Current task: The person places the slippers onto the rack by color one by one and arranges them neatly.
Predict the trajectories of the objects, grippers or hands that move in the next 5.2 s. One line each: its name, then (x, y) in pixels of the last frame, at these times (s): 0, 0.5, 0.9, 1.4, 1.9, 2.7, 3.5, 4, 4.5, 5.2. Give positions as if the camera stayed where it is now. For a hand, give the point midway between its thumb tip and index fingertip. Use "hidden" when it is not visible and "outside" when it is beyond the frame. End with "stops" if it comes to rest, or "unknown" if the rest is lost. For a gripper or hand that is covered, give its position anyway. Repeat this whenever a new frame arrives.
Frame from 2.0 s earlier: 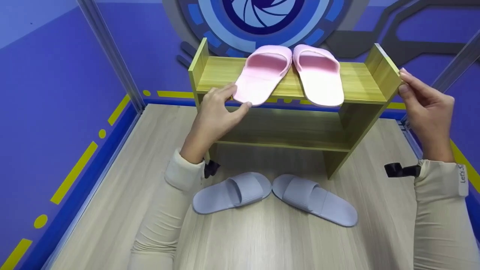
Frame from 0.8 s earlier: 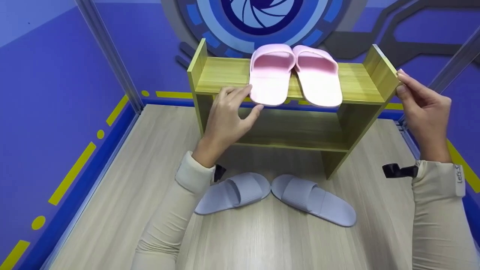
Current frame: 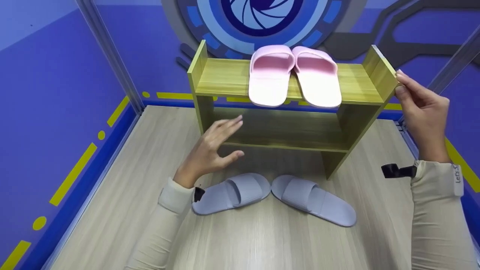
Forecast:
left hand: (246, 141) (235, 164) (230, 180) (223, 193) (217, 199) (214, 201) (213, 199) (213, 197) (212, 193) (214, 190)

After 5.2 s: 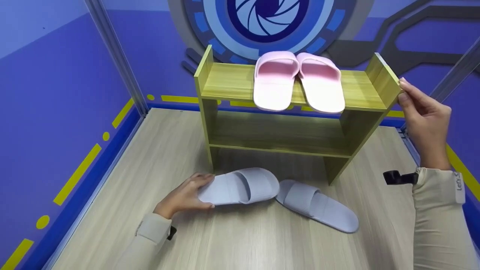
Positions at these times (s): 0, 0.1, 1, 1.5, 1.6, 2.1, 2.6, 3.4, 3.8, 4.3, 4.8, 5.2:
gray slipper: (237, 187) (239, 187) (247, 181) (252, 176) (253, 175) (258, 167) (262, 157) (265, 140) (263, 138) stops
left hand: (217, 193) (218, 193) (223, 187) (227, 184) (227, 183) (231, 178) (238, 171) (245, 157) (247, 154) (251, 150) stops

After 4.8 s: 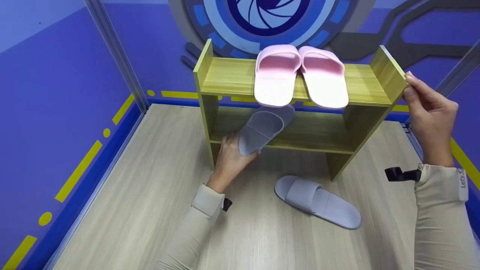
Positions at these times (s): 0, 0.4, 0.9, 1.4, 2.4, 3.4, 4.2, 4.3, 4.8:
left hand: (255, 145) (253, 144) (247, 148) (249, 149) (255, 151) (262, 152) (263, 152) (264, 152) (260, 146)

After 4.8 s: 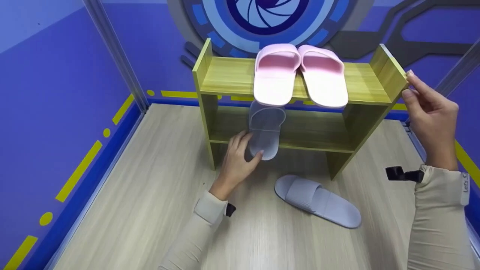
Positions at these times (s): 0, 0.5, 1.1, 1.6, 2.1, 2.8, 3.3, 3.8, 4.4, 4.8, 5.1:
left hand: (260, 145) (243, 125) (203, 88) (201, 75) stops
right hand: (408, 88) (407, 98) (380, 139) (356, 170) (342, 193) (341, 207) (339, 212) (340, 213) (340, 212) stops

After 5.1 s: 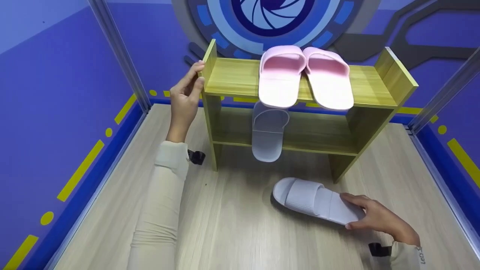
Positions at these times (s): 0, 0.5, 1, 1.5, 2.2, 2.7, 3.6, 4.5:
gray slipper: (319, 201) (321, 199) (325, 194) (329, 186) (331, 178) (332, 172) (322, 157) (314, 139)
right hand: (345, 213) (348, 208) (352, 204) (357, 198) (360, 192) (362, 187) (350, 178) (335, 162)

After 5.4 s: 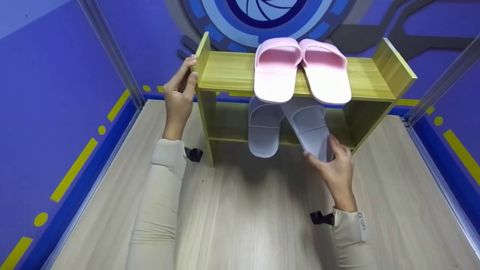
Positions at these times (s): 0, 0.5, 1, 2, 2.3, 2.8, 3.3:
gray slipper: (310, 128) (311, 126) (310, 125) (303, 127) stops
right hand: (321, 148) (319, 143) (317, 143) (307, 145) (306, 147) (304, 147) (301, 145)

